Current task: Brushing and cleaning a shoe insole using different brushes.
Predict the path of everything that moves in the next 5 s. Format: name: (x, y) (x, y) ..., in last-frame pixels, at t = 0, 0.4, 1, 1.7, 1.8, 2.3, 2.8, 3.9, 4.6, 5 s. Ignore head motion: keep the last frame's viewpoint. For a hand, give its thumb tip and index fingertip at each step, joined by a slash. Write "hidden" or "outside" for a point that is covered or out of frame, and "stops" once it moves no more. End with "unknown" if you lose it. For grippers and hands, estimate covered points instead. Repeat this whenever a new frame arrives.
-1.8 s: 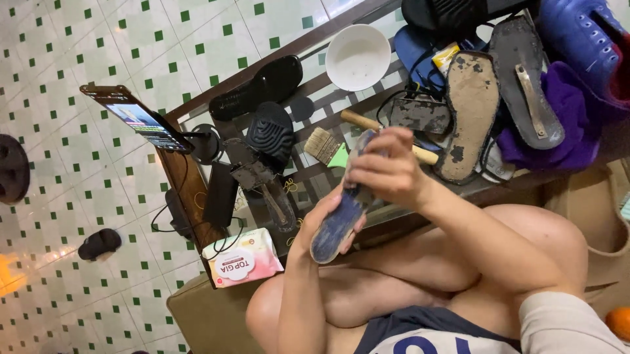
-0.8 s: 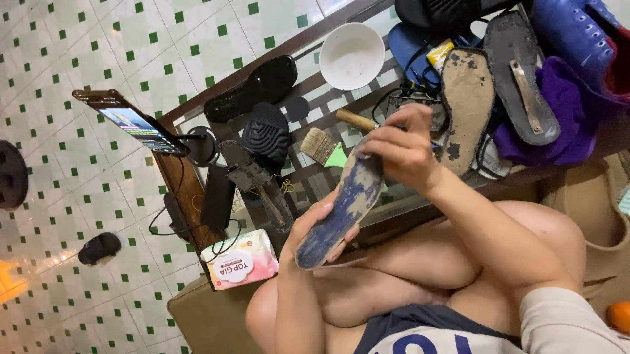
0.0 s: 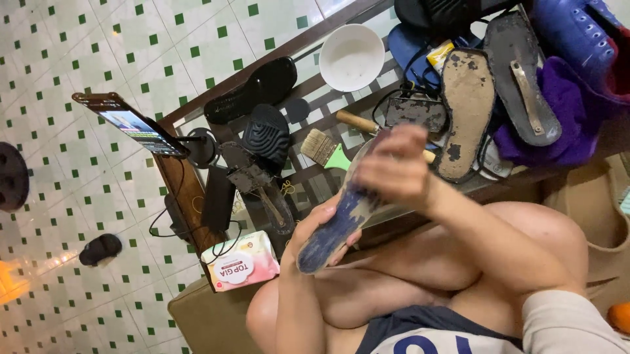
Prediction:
worn blue and tan insole: (348, 208) (343, 212) (342, 209) (345, 204) (346, 203) (349, 200) (349, 185) (347, 169) (356, 168) (339, 186)
left hand: (332, 210)/(363, 191) (329, 215)/(358, 194) (329, 210)/(359, 189) (331, 201)/(362, 181) (328, 205)/(358, 184) (333, 195)/(361, 174) (331, 186)/(352, 163) (331, 187)/(338, 197) (340, 187)/(353, 192) (321, 201)/(344, 209)
right hand: (365, 183)/(355, 184) (348, 202)/(350, 196) (361, 203)/(353, 196) (353, 222)/(348, 203) (346, 224)/(344, 215) (354, 163)/(354, 161) (337, 241)/(333, 223) (343, 246)/(341, 231) (356, 238)/(347, 233) (400, 144)/(392, 154)

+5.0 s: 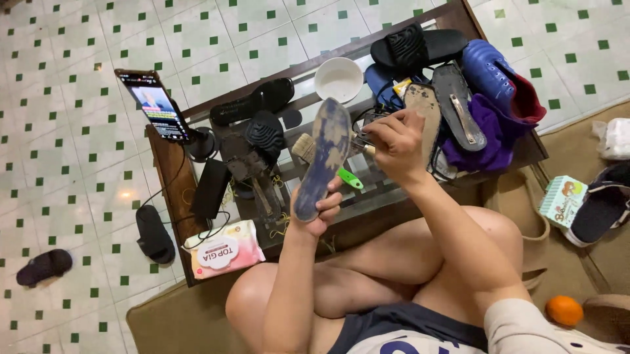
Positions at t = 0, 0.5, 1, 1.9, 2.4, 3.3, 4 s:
worn blue and tan insole: (325, 160) (321, 168) (329, 171) (335, 187) (329, 201) stops
small dark scrubbing tool with pale blue tip: (362, 138) (354, 157) (356, 150) (360, 139) (354, 145) (343, 157) (345, 140)
left hand: (309, 173)/(327, 180) (336, 192)/(334, 177) (328, 195)/(324, 162) (330, 210)/(338, 168) (318, 167)/(350, 170) (316, 167)/(351, 181) (315, 167)/(353, 185)
right hand: (372, 124)/(366, 132) (356, 156)/(352, 164) (339, 173)/(339, 178) (359, 139)/(359, 139) (340, 184)/(340, 181) (344, 157)/(340, 164) (350, 138)/(346, 145)

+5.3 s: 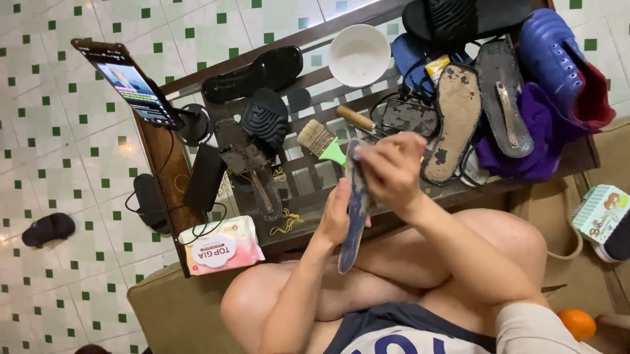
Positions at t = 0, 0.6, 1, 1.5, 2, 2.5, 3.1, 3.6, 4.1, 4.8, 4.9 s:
worn blue and tan insole: (355, 206) (356, 203) (359, 199) (344, 188) (346, 187) (355, 193) (353, 187) (356, 188) (353, 190) (352, 176) (358, 171)
small dark scrubbing tool with pale blue tip: (358, 155) (358, 157) (366, 142) (378, 145) (369, 191) (379, 189) (375, 176) (371, 167) (371, 189) hidden hidden
left hand: (342, 178)/(368, 205) (343, 177)/(375, 193) (349, 182)/(374, 176) (350, 195)/(358, 170) (369, 207)/(352, 143) (373, 213)/(363, 156) (368, 210)/(360, 152) (374, 203)/(363, 149) (370, 201)/(359, 148) (247, 157)/(219, 132) (204, 138)/(136, 143)
right hand: (362, 155)/(357, 153) (366, 151)/(362, 149) (369, 146)/(364, 141) (383, 143)/(376, 144) (380, 189)/(374, 188) (385, 187)/(375, 181) (377, 172)/(372, 169) (374, 171)/(371, 172) (379, 177)/(371, 176) (359, 192)/(355, 189) (368, 184)/(365, 183)

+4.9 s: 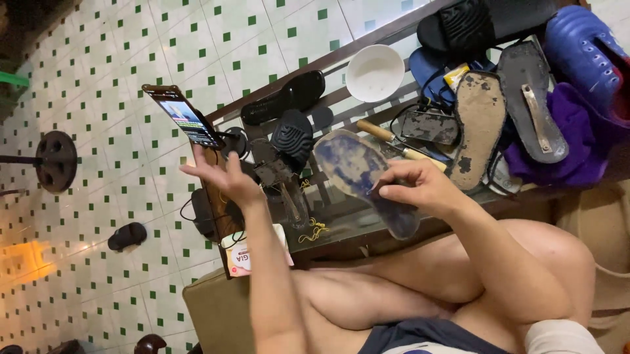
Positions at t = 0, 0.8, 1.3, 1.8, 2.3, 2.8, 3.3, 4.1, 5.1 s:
worn blue and tan insole: (367, 181) (372, 174) (358, 186) (358, 196) (348, 217) (348, 206) (353, 207) (350, 204) (351, 210)
small dark scrubbing tool with pale blue tip: hidden hidden hidden hidden (351, 199) (351, 227) (355, 186) (355, 210) (357, 193)
left hand: (236, 156)/(183, 163) (270, 182)/(232, 171) (342, 189)/(346, 186) (347, 190)/(352, 180) (352, 206)/(352, 186) (358, 209)/(345, 185) (352, 205)/(350, 184) (349, 209)/(348, 181) (354, 202)/(358, 193)
right hand: (377, 193)/(374, 191) (384, 187)/(381, 186) (370, 199)/(367, 199) (378, 192)/(377, 190) (358, 208)/(352, 200) (357, 223)/(350, 213) (357, 189)/(356, 179) (354, 212)/(357, 195) (362, 188)/(352, 185)

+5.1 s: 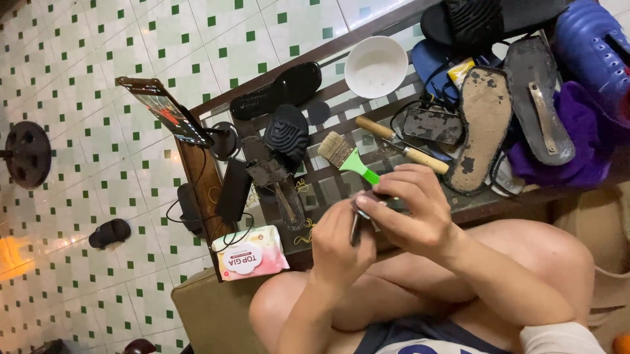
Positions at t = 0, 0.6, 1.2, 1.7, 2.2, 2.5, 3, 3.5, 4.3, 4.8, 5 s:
worn blue and tan insole: (356, 223) (343, 210) (341, 211) (351, 210) (352, 229) (354, 227) (355, 226) (355, 205) (351, 218) (365, 206) (362, 207)
small dark scrubbing tool with pale blue tip: (365, 208) (359, 215) (348, 225) (342, 237) (349, 213) (349, 228) (358, 206) (381, 191) (363, 199) (368, 206) (368, 193)
left hand: (360, 214)/(364, 205) (350, 217)/(346, 190) (303, 211)/(353, 183) (329, 214)/(364, 190) (335, 221)/(364, 194) (331, 236)/(364, 195) (339, 242)/(318, 182) (351, 209)/(350, 182) (353, 212)/(359, 208) (365, 213)/(368, 201) (362, 219)/(364, 209)
right hand: (371, 203)/(360, 199) (373, 210)/(356, 206) (363, 233)/(344, 217) (363, 246)/(342, 231) (363, 224)/(347, 214) (368, 233)/(351, 223) (374, 216)/(357, 202) (392, 203)/(379, 184) (375, 211)/(364, 199) (382, 212)/(368, 200) (383, 207)/(367, 192)

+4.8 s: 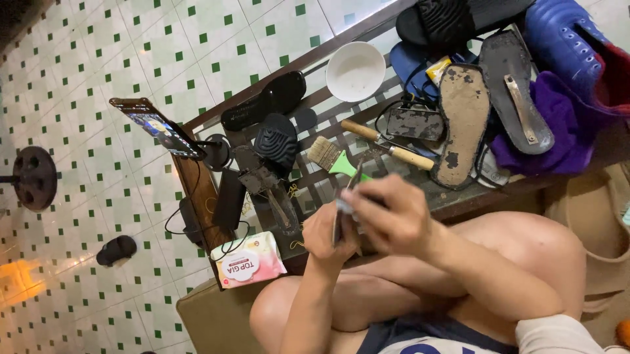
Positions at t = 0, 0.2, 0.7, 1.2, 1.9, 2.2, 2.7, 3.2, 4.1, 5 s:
small dark scrubbing tool with pale blue tip: (346, 204) (346, 190) (351, 196) (341, 222) (344, 215) (349, 195) (343, 208) (348, 166) (347, 191) (347, 178)
right hand: (360, 208)/(347, 197) (361, 204)/(345, 190) (362, 204)/(350, 191) (359, 225)/(341, 212) (356, 213)/(345, 207) (358, 200)/(348, 191) (354, 208)/(342, 200) (360, 182)/(350, 171) (360, 196)/(347, 185) (360, 193)/(349, 184)

